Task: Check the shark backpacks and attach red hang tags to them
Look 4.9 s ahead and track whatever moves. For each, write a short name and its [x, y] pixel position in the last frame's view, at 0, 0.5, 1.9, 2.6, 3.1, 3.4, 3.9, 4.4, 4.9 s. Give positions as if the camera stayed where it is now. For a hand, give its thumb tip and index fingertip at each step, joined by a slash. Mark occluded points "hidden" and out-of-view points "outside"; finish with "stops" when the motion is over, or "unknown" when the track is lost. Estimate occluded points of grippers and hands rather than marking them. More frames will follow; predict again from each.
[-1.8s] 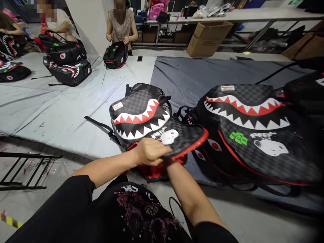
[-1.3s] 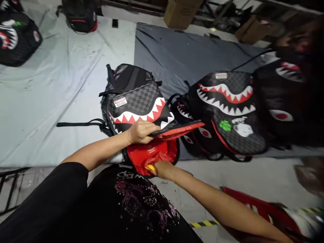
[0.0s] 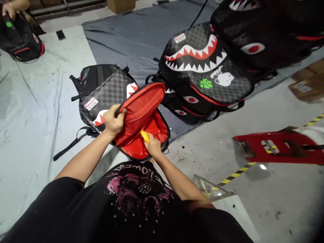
checkered shark backpack: [124, 113] [122, 112] [129, 125] [164, 103] [203, 63] [224, 41] stops
checkered shark backpack: [99, 76] [99, 76] [99, 76] [99, 76] [99, 76] [104, 104] [120, 123] [129, 132] [133, 134]
yellow air blow gun: [145, 137] [148, 140] [191, 127] [242, 80] [214, 97] [201, 105] [183, 116] [168, 105] [140, 116]
left hand: [126, 110]/[124, 110] [126, 110]/[123, 110] [118, 152]/[97, 151] [137, 129]/[132, 125] unknown
right hand: [145, 137]/[148, 133] [148, 144]/[149, 139] [185, 128]/[189, 132] [233, 92]/[228, 83] unknown

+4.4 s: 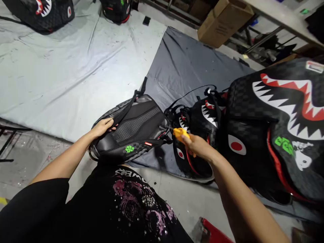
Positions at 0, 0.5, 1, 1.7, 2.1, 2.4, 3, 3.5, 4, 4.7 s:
checkered shark backpack: [131, 128] [131, 133] [131, 133] [139, 125] [143, 126] [145, 127] [143, 126] [144, 127] [147, 125] [147, 123]
yellow air blow gun: [181, 136] [153, 123] [158, 134] [191, 154] [189, 156] [158, 177] [143, 162] [150, 161] [153, 169] [153, 176]
left hand: [115, 121]/[117, 121] [108, 121]/[116, 130] [126, 140]/[126, 130] [136, 137]/[138, 142] [152, 150]/[150, 140] [146, 145]/[144, 135] [124, 129]/[129, 133] [121, 127]/[130, 133] [120, 124]/[133, 130] [124, 121]/[137, 132]
right hand: [173, 142]/[176, 148] [144, 130]/[147, 134] [158, 136]/[161, 141] [189, 160]/[188, 164] [192, 160]/[192, 161] [160, 183]/[162, 183] [142, 170]/[144, 168] [147, 165]/[150, 165] [151, 171]/[153, 172] [149, 181]/[150, 182]

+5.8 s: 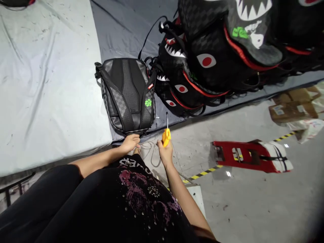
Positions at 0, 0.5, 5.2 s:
checkered shark backpack: [128, 97] [131, 97] [119, 110]
yellow air blow gun: [167, 137] [150, 116] hidden
left hand: [139, 139]/[139, 137] [146, 134]/[146, 135] [123, 94]/[125, 93]
right hand: [158, 140]/[160, 140] [146, 124]/[147, 119] unknown

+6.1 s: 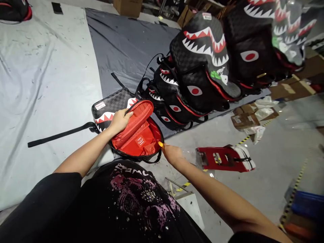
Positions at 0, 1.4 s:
checkered shark backpack: [128, 125] [134, 121]
yellow air blow gun: [161, 144] [148, 139]
left hand: [132, 112]/[131, 117] [141, 112]/[138, 117]
right hand: [159, 149]/[162, 150] [148, 141]/[150, 139]

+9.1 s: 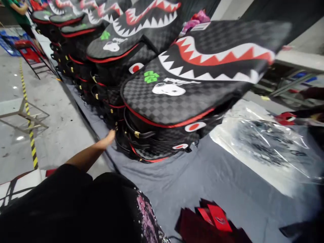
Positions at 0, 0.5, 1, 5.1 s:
red hang tag: hidden [201, 202] [181, 188] hidden

